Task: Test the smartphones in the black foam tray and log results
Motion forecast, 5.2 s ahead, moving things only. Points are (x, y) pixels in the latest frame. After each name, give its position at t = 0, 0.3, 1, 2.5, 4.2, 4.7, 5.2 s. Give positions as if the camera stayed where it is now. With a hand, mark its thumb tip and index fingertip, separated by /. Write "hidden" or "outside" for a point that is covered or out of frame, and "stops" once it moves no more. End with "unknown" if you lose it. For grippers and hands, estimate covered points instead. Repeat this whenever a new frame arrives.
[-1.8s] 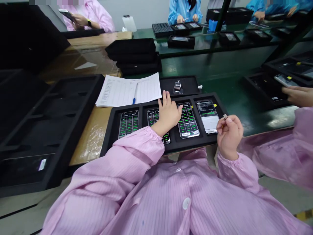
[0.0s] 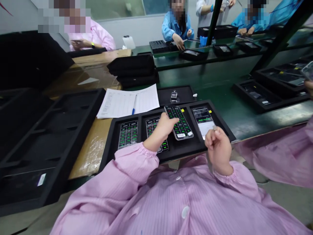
smartphone with yellow sticker: (179, 122) (183, 127) stops
smartphone with yellow sticker: (204, 121) (204, 121) (210, 119) (207, 121) (199, 124) stops
small silver test plug: (215, 129) (232, 119) (236, 126) (232, 136) hidden hidden hidden
left hand: (180, 118)/(178, 115) (194, 114)/(192, 107) (213, 111)/(209, 109) (218, 121)/(206, 110) (104, 143)/(97, 134) (127, 121)/(131, 118) (138, 133)/(129, 119)
right hand: (213, 132)/(215, 141) (231, 122)/(231, 130) (233, 132)/(235, 139) (234, 133)/(236, 141) unknown

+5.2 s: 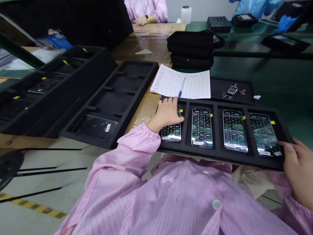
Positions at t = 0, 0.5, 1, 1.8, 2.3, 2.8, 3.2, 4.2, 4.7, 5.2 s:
left hand: (181, 116)/(176, 99) (178, 118)/(177, 98) (178, 117)/(176, 99) (179, 101)/(174, 93) (207, 107)/(208, 101) (206, 118)/(204, 99) (206, 118)/(205, 99) (206, 119)/(205, 98) (207, 115)/(205, 98) (206, 114)/(206, 98)
right hand: (288, 148)/(276, 141) (285, 140)/(273, 140) (286, 129)/(271, 130) unknown

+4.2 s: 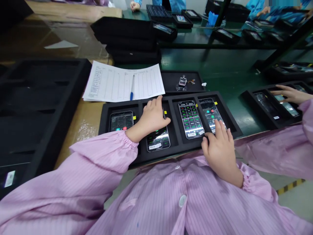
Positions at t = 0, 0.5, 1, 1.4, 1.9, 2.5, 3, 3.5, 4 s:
left hand: (167, 117)/(161, 96) (166, 113)/(160, 96) (166, 113)/(161, 96) (166, 112)/(162, 96) (163, 108)/(160, 94) (138, 131)/(144, 122) (130, 141)/(133, 125) (119, 146)/(122, 131) (122, 146)/(126, 132)
right hand: (206, 138)/(205, 137) (198, 125)/(198, 125) (192, 117)/(190, 115) (192, 118)/(191, 116) (193, 119)/(192, 115) (201, 122)/(192, 115) (167, 135)/(158, 128) (172, 134)/(164, 131) (195, 128)/(188, 123)

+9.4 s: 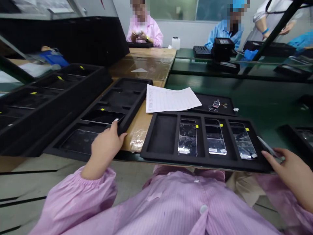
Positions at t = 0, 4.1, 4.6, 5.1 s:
smartphone with yellow sticker: (103, 117) (89, 123) stops
black four-slot foam tray: (202, 139) (144, 74) stops
printed log sheet: (171, 99) (173, 101) (156, 91) (197, 151)
blue and clear pen: (268, 147) hidden (251, 151) (251, 146)
left hand: (124, 133)/(114, 124) (157, 108)/(150, 105) (139, 112)/(133, 97) (159, 162)/(157, 147)

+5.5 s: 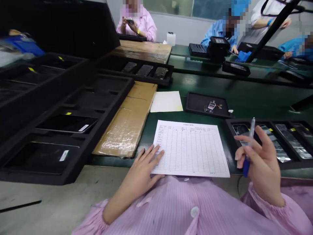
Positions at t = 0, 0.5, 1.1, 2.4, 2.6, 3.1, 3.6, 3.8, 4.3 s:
printed log sheet: (190, 149) (187, 142) (182, 145) stops
blue and clear pen: (249, 147) (240, 142) (228, 96) (201, 134) (217, 136) (219, 164) (198, 168) (194, 181) (191, 185)
blue pen cap: hidden hidden hidden (193, 166) (195, 164) (184, 151) (180, 169) (181, 184) (169, 192)
left hand: (159, 173)/(164, 153) (153, 168)/(162, 152) (152, 165)/(161, 152) (183, 152)/(186, 148) (199, 170)/(196, 163) (182, 150)/(181, 149) (182, 170)/(184, 169) (180, 188)/(186, 185) (170, 202)/(172, 182)
right hand: (248, 147)/(249, 132) (223, 139)/(229, 138) (221, 95)/(225, 97) (192, 134)/(195, 128) (204, 137)/(207, 127) (211, 165)/(201, 157) (198, 171)/(195, 160) (193, 185)/(190, 175) (191, 184)/(187, 176)

